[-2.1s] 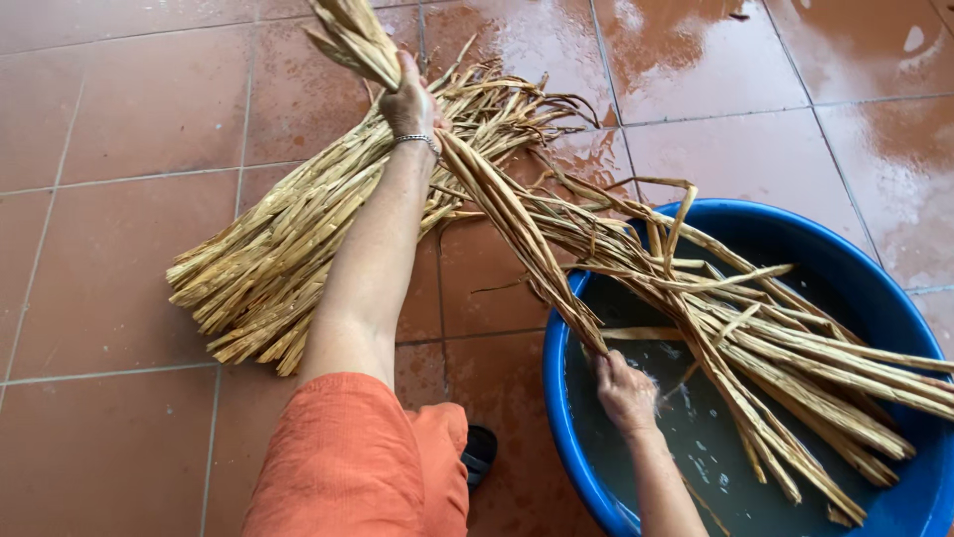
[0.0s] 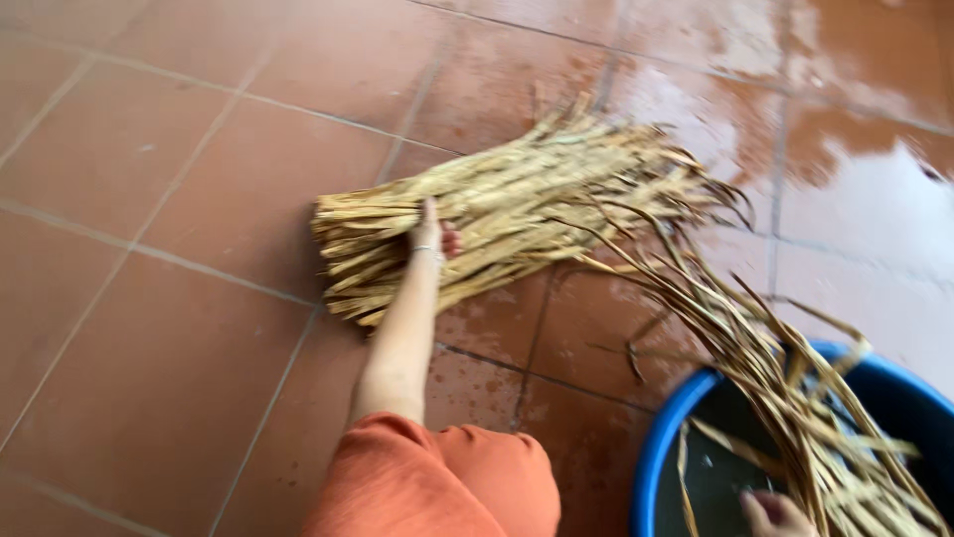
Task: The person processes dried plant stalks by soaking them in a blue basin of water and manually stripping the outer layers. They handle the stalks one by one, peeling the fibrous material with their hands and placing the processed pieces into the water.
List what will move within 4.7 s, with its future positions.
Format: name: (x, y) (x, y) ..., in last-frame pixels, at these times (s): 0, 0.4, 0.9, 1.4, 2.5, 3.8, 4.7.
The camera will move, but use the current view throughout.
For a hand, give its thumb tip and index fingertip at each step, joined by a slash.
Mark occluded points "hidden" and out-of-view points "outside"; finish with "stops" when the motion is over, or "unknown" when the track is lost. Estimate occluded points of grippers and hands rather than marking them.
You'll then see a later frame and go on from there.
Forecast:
small bunch of long tan stalks: hidden hidden hidden outside (750, 516) outside outside
left hand: (427, 195)/(448, 228) (617, 243)/(613, 256) (782, 519)/(828, 506) (702, 526)/(719, 521) outside outside outside

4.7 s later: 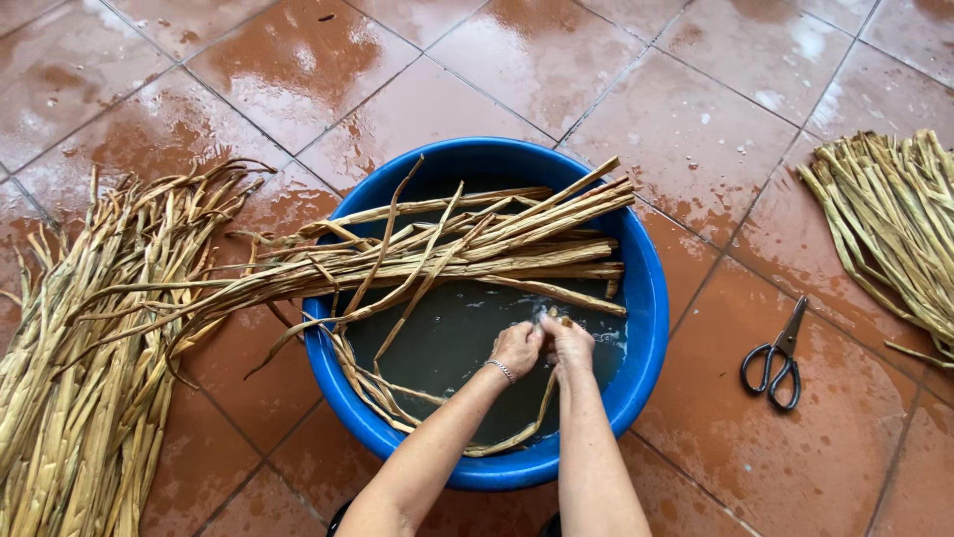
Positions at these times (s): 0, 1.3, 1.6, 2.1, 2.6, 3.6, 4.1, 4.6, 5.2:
small bunch of long tan stalks: (499, 445) (478, 402) (485, 413) (482, 412) (440, 420) (467, 391) (468, 392) (463, 417) (440, 416)
left hand: (543, 332)/(535, 337) (444, 332)/(443, 321) (458, 248)/(456, 247) (510, 334)/(510, 338) (543, 340)/(539, 350) (409, 375)/(406, 368) (434, 232)/(435, 232) (515, 338)/(511, 338) (540, 336)/(539, 344)
right hand: (547, 317)/(552, 319) (575, 303)/(569, 303) (569, 293)/(553, 305) (533, 300)/(535, 299) (555, 314)/(557, 313) (581, 311)/(587, 306) (571, 289)/(560, 306) (533, 308)/(541, 304) (555, 305)/(554, 310)

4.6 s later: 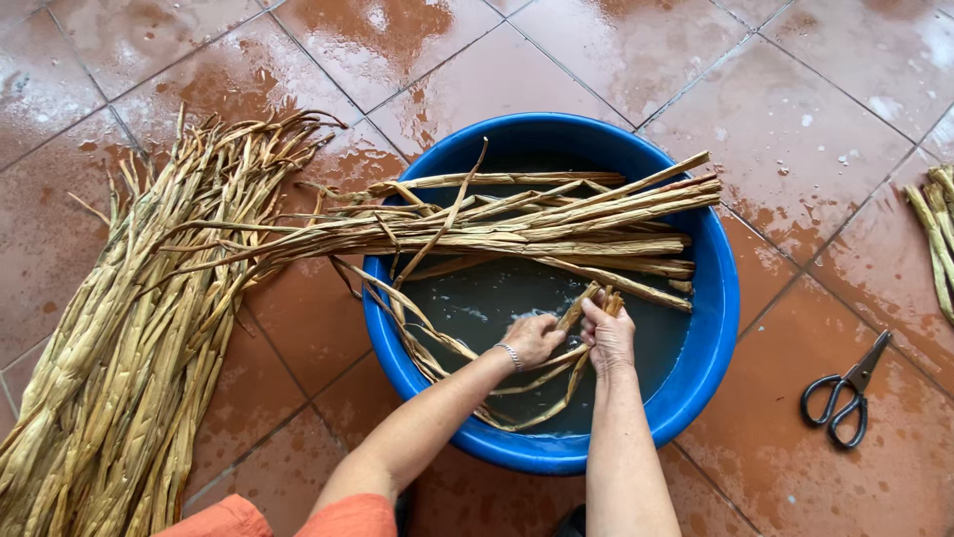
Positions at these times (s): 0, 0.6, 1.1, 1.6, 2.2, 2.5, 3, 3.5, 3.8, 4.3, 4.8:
small bunch of long tan stalks: (499, 400) (476, 395) (468, 394) (499, 378) (492, 364) (494, 341) (502, 361) (504, 371) (513, 360) (478, 374) (479, 376)
left hand: (562, 328)/(557, 328) (589, 330)/(586, 338) (583, 320)/(579, 328) (566, 371)/(553, 375) (426, 378)/(418, 378) (389, 336)/(386, 330) (519, 218)/(523, 211) (518, 213)/(513, 212) (490, 334)/(490, 331) (581, 314)/(580, 314) (590, 327)/(582, 332)
right hand: (585, 301)/(594, 298) (607, 301)/(604, 306) (586, 305)/(586, 305) (645, 321)/(641, 318) (648, 318)/(649, 312) (654, 316)/(653, 317) (636, 297)/(626, 309) (608, 285)/(607, 286) (627, 293)/(615, 290) (583, 304)/(592, 303) (604, 296)/(601, 306)

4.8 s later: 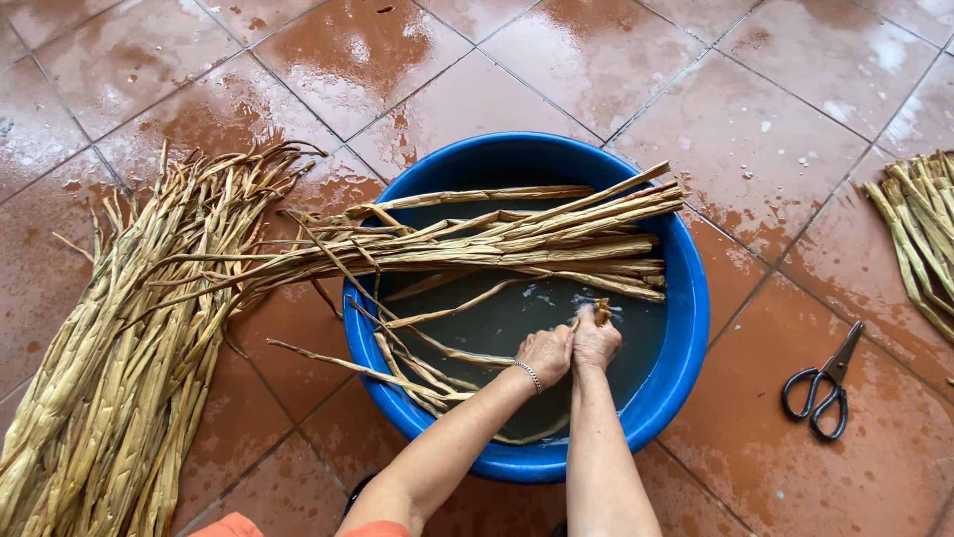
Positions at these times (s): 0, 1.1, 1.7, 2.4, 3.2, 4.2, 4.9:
small bunch of long tan stalks: (465, 391) (513, 378) (497, 353) (493, 391) (491, 390) (502, 375) (521, 353)
left hand: (569, 336)/(563, 341) (503, 391)/(492, 393) (368, 357)/(358, 357) (575, 318)/(568, 326) (571, 326)/(571, 336) (461, 395)/(456, 393) (486, 350)/(472, 309)
right hand: (583, 305)/(582, 315) (623, 317)/(620, 313) (644, 305)/(641, 314) (581, 308)/(588, 308) (597, 296)/(589, 308) (624, 310)/(635, 316) (653, 300)/(641, 302)

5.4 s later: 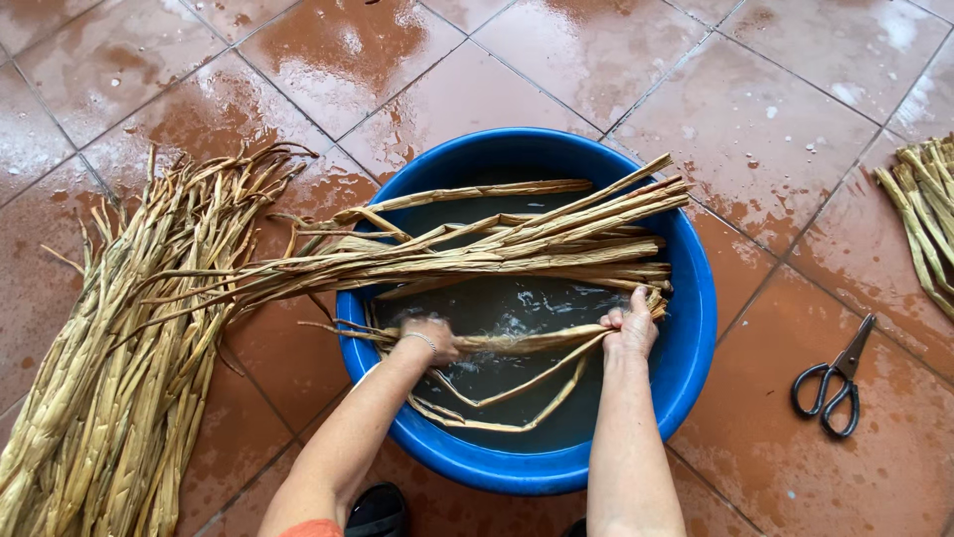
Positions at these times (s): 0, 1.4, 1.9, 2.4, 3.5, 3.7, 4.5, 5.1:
small bunch of long tan stalks: (507, 346) (485, 386) (482, 388) (483, 386) (490, 374) (525, 362) (593, 297) (539, 342)
left hand: (464, 360)/(448, 341) (576, 323)/(569, 331) (564, 328)/(564, 335) (576, 332)/(572, 335) (554, 370)/(545, 370) (529, 386)/(519, 382) (556, 297)/(552, 308) (519, 368)/(510, 370)
right hand: (641, 287)/(631, 297) (581, 300)/(585, 304) (591, 295)/(583, 302) (585, 296)/(583, 307) (614, 311)/(617, 312) (626, 306)/(628, 305) (758, 229)/(741, 231) (680, 237)/(668, 245)

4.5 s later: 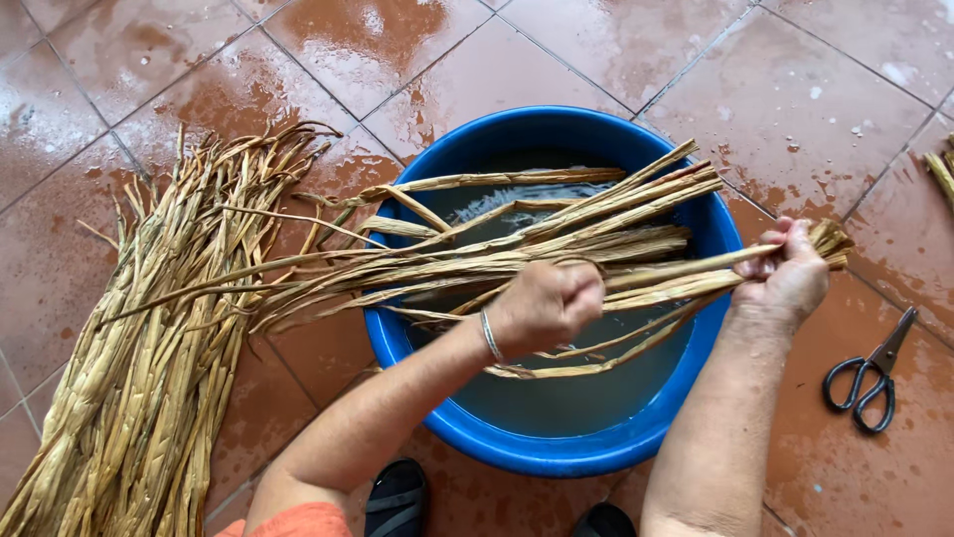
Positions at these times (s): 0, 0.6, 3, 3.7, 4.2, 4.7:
small bunch of long tan stalks: (619, 291) (560, 335) (631, 328) (546, 420) stops
left hand: (582, 290)/(578, 301) (541, 360)/(532, 362) (495, 336)/(497, 328) (577, 309)/(574, 304) (589, 308)/(596, 331) (597, 313)/(602, 332)
right hand: (796, 225)/(778, 227) (711, 232)/(697, 239) (890, 218)/(896, 220) (628, 309)/(632, 316) (611, 306)/(613, 308) (606, 301)/(608, 301)

